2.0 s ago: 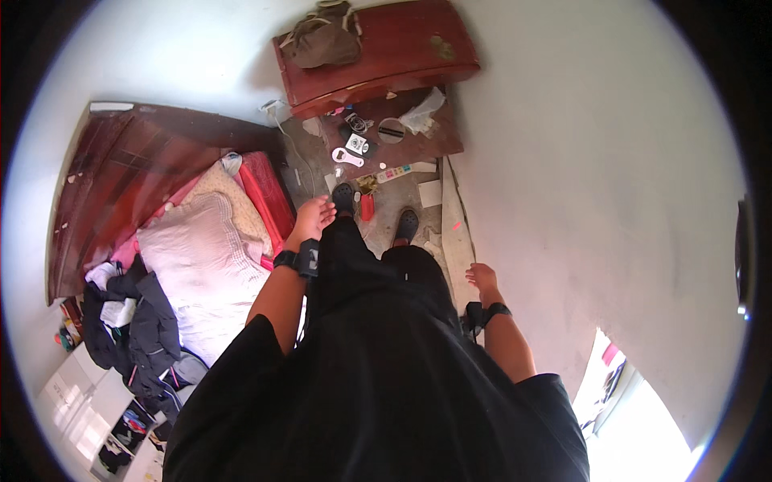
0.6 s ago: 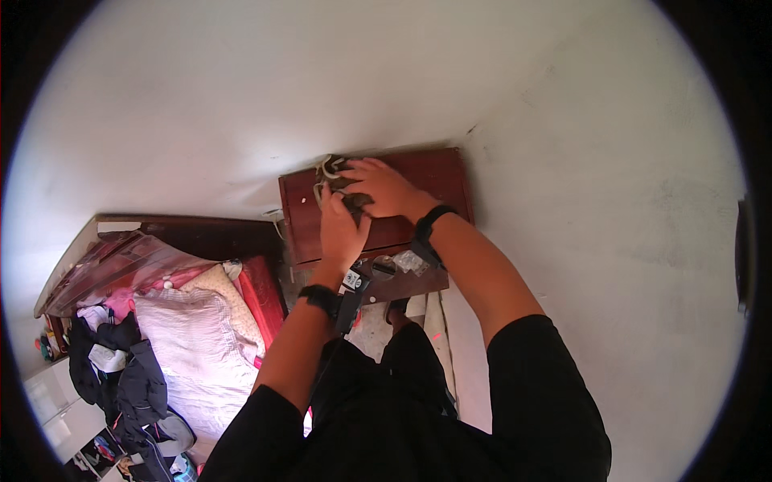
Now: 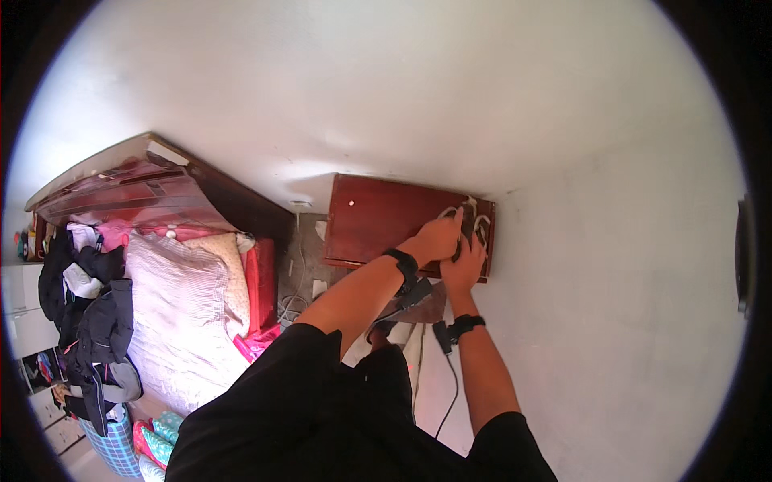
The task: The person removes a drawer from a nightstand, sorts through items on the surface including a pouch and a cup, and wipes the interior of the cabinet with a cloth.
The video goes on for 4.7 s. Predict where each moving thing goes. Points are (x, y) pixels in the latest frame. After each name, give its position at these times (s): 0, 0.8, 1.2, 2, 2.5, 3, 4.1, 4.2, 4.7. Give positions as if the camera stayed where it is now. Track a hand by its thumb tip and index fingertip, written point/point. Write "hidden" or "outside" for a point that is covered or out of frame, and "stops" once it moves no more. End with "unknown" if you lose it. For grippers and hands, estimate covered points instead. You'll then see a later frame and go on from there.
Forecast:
brown cloth with cream trim: (470, 224) (381, 234) (454, 341) (462, 353) (392, 218) (391, 223) (376, 224) (388, 223) (393, 229)
left hand: (452, 238)/(458, 206) (375, 259)/(374, 235) (442, 341)/(450, 331) (266, 306)/(271, 307) (276, 420)/(278, 415) (317, 478)/(321, 475) (288, 447)/(290, 443) (287, 433)/(290, 428) (261, 328)/(265, 323)
right hand: (445, 246)/(460, 230) (387, 272)/(380, 258) (450, 348)/(454, 338) (475, 368)/(476, 349) (388, 252)/(388, 228) (399, 264)/(391, 242) (391, 263)/(388, 242) (402, 262)/(401, 240) (413, 252)/(406, 225)

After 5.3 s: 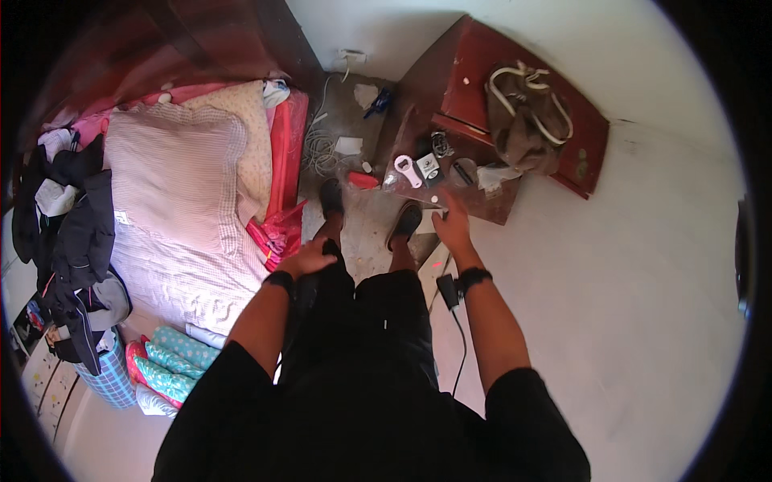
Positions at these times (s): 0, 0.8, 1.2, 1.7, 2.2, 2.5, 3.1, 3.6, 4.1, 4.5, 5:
black box with white label: (429, 169) (426, 213) (588, 170) (588, 162) stops
clear round plastic lid: (463, 172) (463, 172) (463, 172) (463, 172) (457, 169) (455, 184) (513, 226) (558, 272) (495, 253) (487, 255) (540, 306)
slim black capped tube: (463, 174) (463, 174) (463, 174) (463, 174) (459, 171) (457, 184) (513, 229) (556, 275) (494, 253) (515, 267) (575, 298)
left hand: (335, 255)/(324, 234) (414, 215)/(412, 208) (571, 179)/(577, 153) (462, 233)/(468, 223) (442, 179)/(440, 152) (441, 187)/(436, 168) (484, 226)/(480, 209) (505, 213)/(512, 202) (446, 187)/(462, 166) (453, 197)/(471, 165) (488, 231)/(505, 196)
right hand: (437, 204)/(444, 181) (425, 223)/(430, 213) (578, 182)/(582, 174) (482, 224)/(483, 214) (455, 177)/(460, 171) (446, 193)/(451, 186) (498, 236)/(502, 226) (524, 266)/(551, 249) (492, 239)/(518, 233) (508, 231)/(535, 214) (561, 241)/(576, 210)

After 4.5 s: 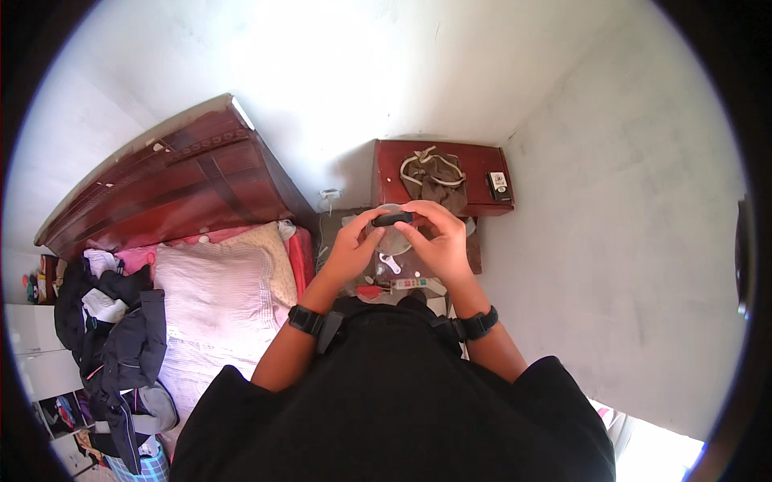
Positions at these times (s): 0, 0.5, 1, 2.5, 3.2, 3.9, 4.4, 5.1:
clear round plastic lid: (392, 230) (404, 225) (400, 229) (414, 240) (417, 243) (395, 231) (409, 237) (411, 233)
slim black capped tube: (392, 219) (421, 215) (414, 223) (431, 233) (431, 235) (478, 225) (440, 224) (452, 221)
left hand: (384, 227)/(387, 211) (395, 226)/(395, 209) (395, 234)/(391, 216) (413, 239)/(410, 217) (411, 242)/(406, 228) (379, 222)/(380, 219) (393, 229)/(394, 222) (403, 236)/(401, 221)
right hand: (404, 222)/(407, 207) (440, 216)/(437, 198) (435, 227)/(431, 208) (445, 240)/(449, 221) (446, 240)/(449, 223) (480, 232)/(486, 218) (462, 233)/(466, 215) (460, 230)/(464, 221)

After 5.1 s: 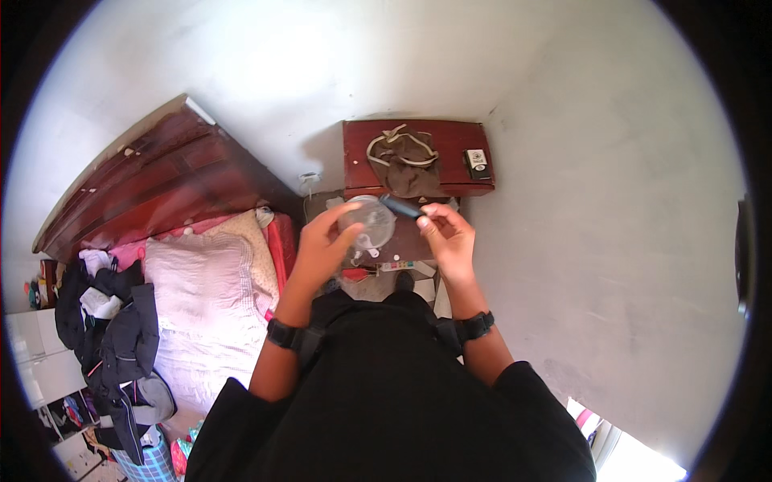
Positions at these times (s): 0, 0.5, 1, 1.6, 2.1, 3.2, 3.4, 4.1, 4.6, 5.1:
clear round plastic lid: (367, 222) (323, 252) (452, 179) (452, 141) (419, 180) (463, 138) stops
slim black capped tube: (404, 208) (462, 170) stops
small black item with coiled cable: hidden (382, 218) (382, 218) (382, 218) (382, 218) (382, 218) (382, 218) (384, 215) (403, 223) (456, 158)
left hand: (356, 226)/(355, 209) (313, 254)/(312, 243) (446, 181)/(442, 161) (448, 150)/(438, 132) (396, 193)/(386, 172) (288, 323)/(293, 320) (310, 308)/(315, 310) (292, 341)/(296, 336) (318, 277)/(322, 273) (358, 258)/(363, 258)
right hand: (421, 217)/(426, 207) (456, 179)/(461, 178) (477, 259)/(475, 255) (469, 258)/(464, 255) (436, 184)/(431, 187) (451, 224)/(449, 216) (424, 264)/(420, 259) (384, 218)/(388, 203) (398, 229)/(400, 214) (453, 159)/(459, 145)

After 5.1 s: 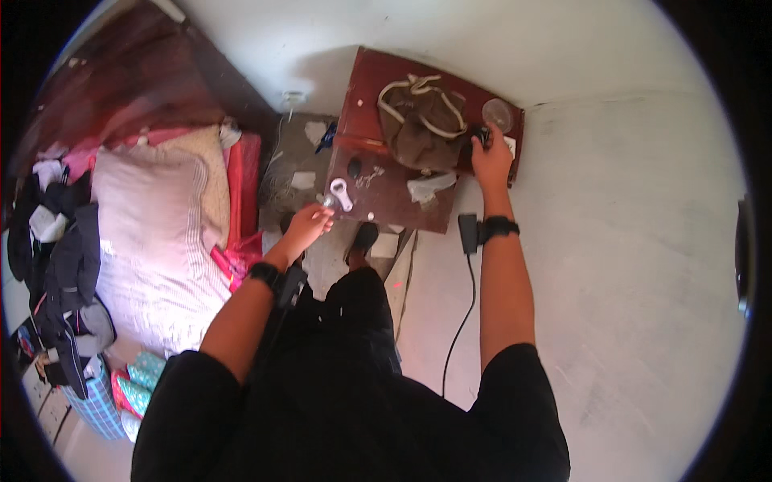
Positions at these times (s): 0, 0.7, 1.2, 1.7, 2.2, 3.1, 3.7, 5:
translucent plastic pouch: (432, 186) (432, 186) (432, 186) (440, 182) (404, 219) (345, 170) (348, 178) (496, 131)
left hand: (327, 212)/(333, 211) (309, 244)/(312, 244) (315, 253)/(320, 251) (304, 246)/(310, 247) (353, 220)/(358, 221) (347, 162)/(351, 147) (314, 155)/(339, 143) (441, 169)/(441, 170)
right hand: (476, 135)/(489, 122) (414, 213)/(414, 207) (391, 215)/(392, 205) (415, 183)/(419, 183) (402, 252)/(408, 247) (357, 194)/(361, 171) (370, 192)/(383, 152) (492, 147)/(496, 142)

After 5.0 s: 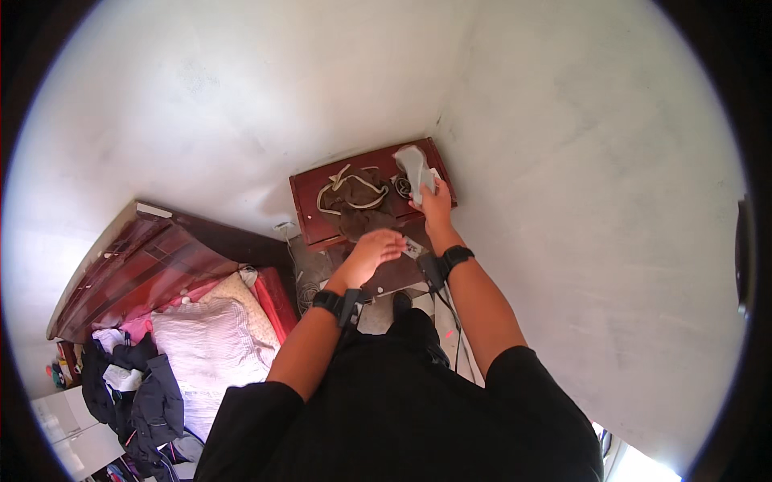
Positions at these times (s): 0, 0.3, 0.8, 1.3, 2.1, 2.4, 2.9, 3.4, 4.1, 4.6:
white bottle opener: (349, 284) (349, 284) (349, 284) (349, 280) (316, 220) (306, 215) stops
orange and black box: hidden hidden hidden (307, 253) (307, 253) (307, 253) (307, 253) (320, 252) (293, 305) (225, 334)
left hand: (385, 229)/(392, 228) (320, 268)/(327, 264) (344, 306)/(348, 305) (348, 327)/(353, 323) (329, 266)/(332, 261) (362, 312)/(367, 310) (383, 324)/(388, 319) (359, 331)/(363, 325) (336, 286)/(349, 278) (265, 286)/(284, 270)
right hand: (421, 184)/(425, 177) (434, 209)/(446, 198) (425, 297)/(418, 290) (363, 286)/(371, 279) (332, 237)/(332, 237) (364, 290)/(366, 291) (352, 232)/(359, 223) (363, 236)/(356, 221) (349, 302)/(339, 286) (360, 210)/(359, 188)

